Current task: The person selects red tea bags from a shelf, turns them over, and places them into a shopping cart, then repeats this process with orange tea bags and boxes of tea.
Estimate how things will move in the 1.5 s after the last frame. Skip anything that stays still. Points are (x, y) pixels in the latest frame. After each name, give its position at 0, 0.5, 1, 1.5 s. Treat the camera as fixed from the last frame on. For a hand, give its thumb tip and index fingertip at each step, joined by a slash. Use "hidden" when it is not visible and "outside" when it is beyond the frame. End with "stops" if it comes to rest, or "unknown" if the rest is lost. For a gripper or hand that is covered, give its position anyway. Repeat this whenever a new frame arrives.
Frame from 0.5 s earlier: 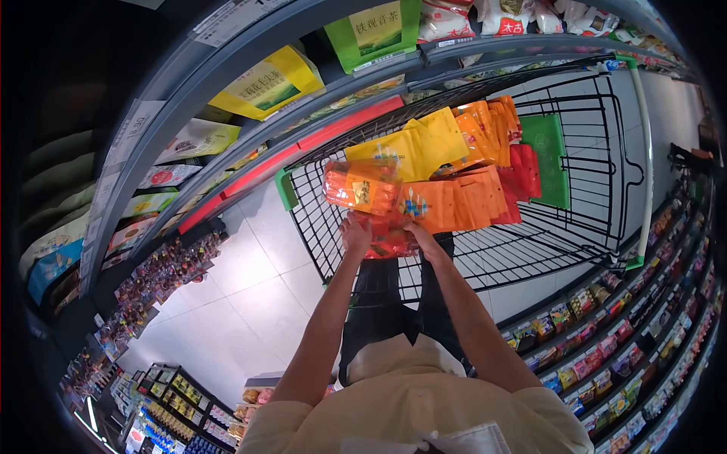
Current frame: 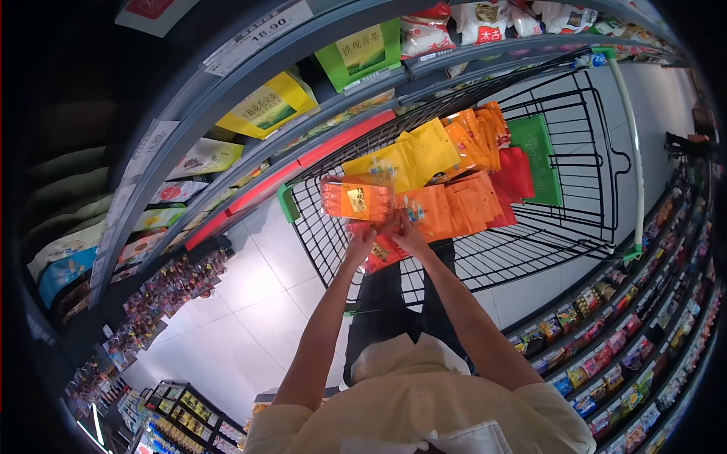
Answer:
red pack of tea bags: (382, 246) (383, 238) (377, 232) (377, 232)
wire shopping cart with green trim: (460, 191) (460, 191) (490, 185) (506, 193)
left hand: (373, 231)/(362, 223) (366, 265)/(361, 253) (368, 287)/(363, 286) (372, 289)/(368, 286)
right hand: (389, 230)/(399, 212) (475, 235)/(483, 220) (544, 253)/(547, 252) (547, 252)/(548, 250)

